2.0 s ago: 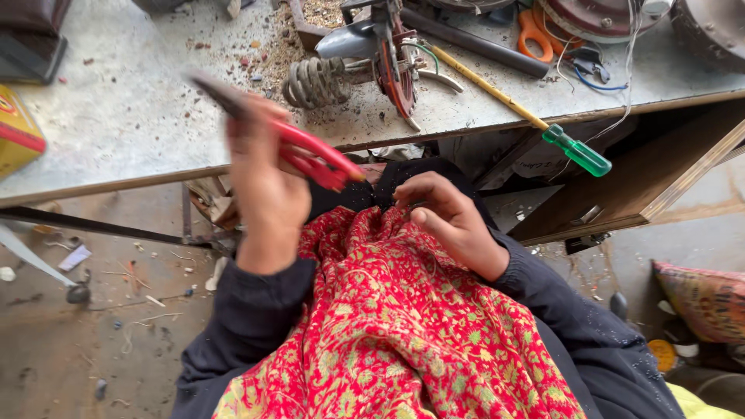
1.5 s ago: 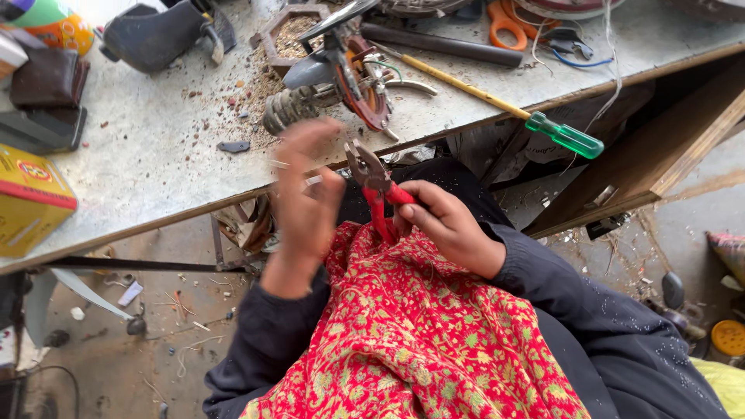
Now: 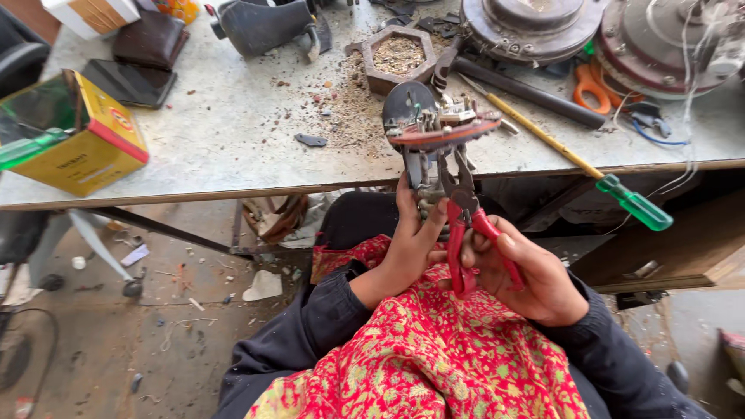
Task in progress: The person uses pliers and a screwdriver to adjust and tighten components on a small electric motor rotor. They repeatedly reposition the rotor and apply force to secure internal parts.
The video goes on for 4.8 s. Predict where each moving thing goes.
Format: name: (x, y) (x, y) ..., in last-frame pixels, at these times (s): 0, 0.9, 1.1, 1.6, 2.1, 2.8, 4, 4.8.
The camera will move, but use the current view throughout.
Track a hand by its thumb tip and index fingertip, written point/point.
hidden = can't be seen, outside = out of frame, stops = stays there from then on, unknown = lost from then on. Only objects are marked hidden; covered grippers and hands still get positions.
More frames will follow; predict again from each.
red-handled pliers: (466, 215) (473, 218) (476, 215) (480, 209) (501, 210) (526, 200) (494, 214) (475, 211)
metal coil assembly with red flange (rotor): (431, 149) (436, 153) (437, 149) (443, 149) (447, 153) (438, 154) (440, 154) (434, 153)
left hand: (438, 208)/(412, 170) (457, 213)/(422, 168) (459, 216)/(420, 166) (463, 211)/(424, 163) (468, 215)/(428, 165) (459, 207)/(413, 160) (456, 206)/(411, 161) (453, 208)/(414, 167)
right hand: (506, 235)/(478, 237) (515, 235)/(463, 213) (521, 236)/(461, 223) (503, 250)/(491, 228) (494, 245)/(506, 221) (513, 232)/(531, 209) (532, 248)/(488, 222) (518, 238)/(488, 243)

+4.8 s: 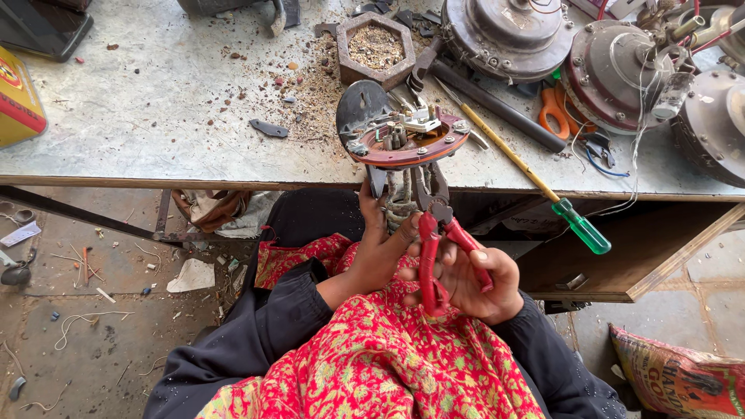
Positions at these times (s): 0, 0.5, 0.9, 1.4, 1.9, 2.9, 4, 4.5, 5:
red-handled pliers: (440, 226) (444, 223) (443, 223) (458, 224) (472, 223) (441, 225) (439, 223) (454, 216) (450, 229)
metal coil assembly with red flange (rotor): (403, 161) (402, 158) (402, 160) (405, 163) (397, 154) (402, 161) (406, 158) (417, 157) (413, 163)
left hand: (416, 219)/(378, 172) (417, 220)/(378, 171) (417, 219)/(379, 170) (420, 217)/(380, 168) (412, 208)/(375, 163) (413, 215)/(373, 165) (414, 218)/(374, 168) (408, 217)/(381, 171) (395, 217)/(375, 172)
right hand: (479, 256)/(449, 259) (483, 256)/(422, 219) (475, 267)/(425, 221) (451, 261)/(455, 196) (474, 258)/(474, 204) (461, 250)/(445, 225) (452, 255)/(446, 227) (471, 237)/(459, 210) (480, 248)/(442, 223)

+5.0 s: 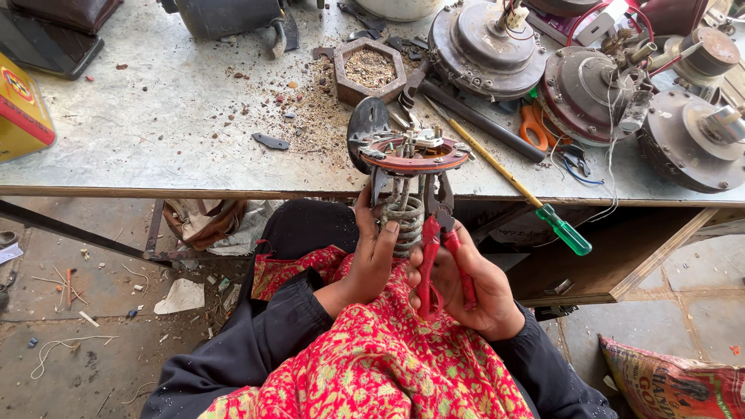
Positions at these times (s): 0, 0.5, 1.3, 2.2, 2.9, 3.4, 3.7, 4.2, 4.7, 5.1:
red-handled pliers: (441, 229) (444, 236) (457, 215) (436, 229) (433, 225) (425, 228) (432, 229) (437, 230) (440, 224) (444, 215)
metal coil assembly with red flange (rotor): (405, 172) (404, 178) (404, 174) (386, 161) (389, 168) (389, 174) (391, 176) (392, 175) (390, 173) (392, 167)
left hand: (390, 223)/(369, 182) (406, 230)/(370, 184) (406, 224)/(373, 180) (408, 230)/(355, 175) (406, 233)/(356, 176) (402, 239)/(357, 182) (402, 240)/(360, 182) (405, 241)/(360, 184) (399, 245)/(360, 184) (410, 236)/(359, 178)
right hand: (469, 245)/(434, 225) (460, 250)/(418, 239) (440, 236)/(434, 213) (450, 246)/(443, 229) (446, 241)/(421, 225) (438, 247)/(416, 222) (453, 241)/(421, 224) (464, 252)/(421, 220) (461, 232)/(416, 220) (442, 230)/(418, 215)

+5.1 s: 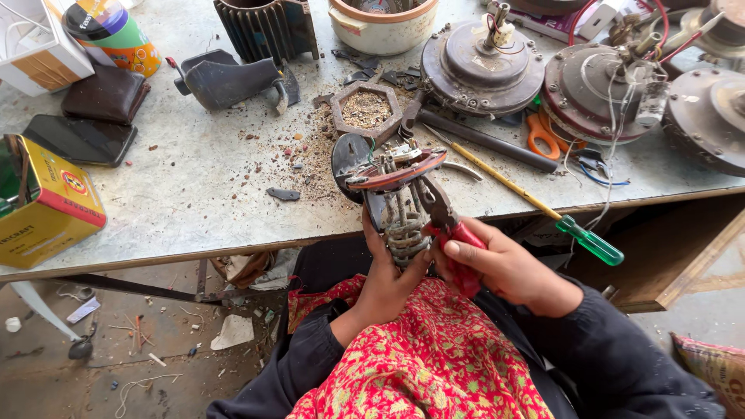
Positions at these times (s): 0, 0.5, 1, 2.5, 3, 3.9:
red-handled pliers: (449, 230) (462, 205) (465, 202) (455, 211) (451, 205) (471, 168)
metal coil assembly with red flange (rotor): (396, 190) (410, 190) (409, 193) (405, 184) (406, 190) (412, 183)
left hand: (423, 254)/(366, 205) (411, 171)/(401, 134) (423, 159)/(424, 139) (429, 143)/(440, 117) (439, 142)/(447, 134) (449, 125)/(451, 122)
right hand: (447, 246)/(426, 233) (452, 223)/(439, 209) (453, 216)/(459, 179) (471, 227)/(433, 205) (455, 231)/(439, 215) (484, 194)/(479, 148)

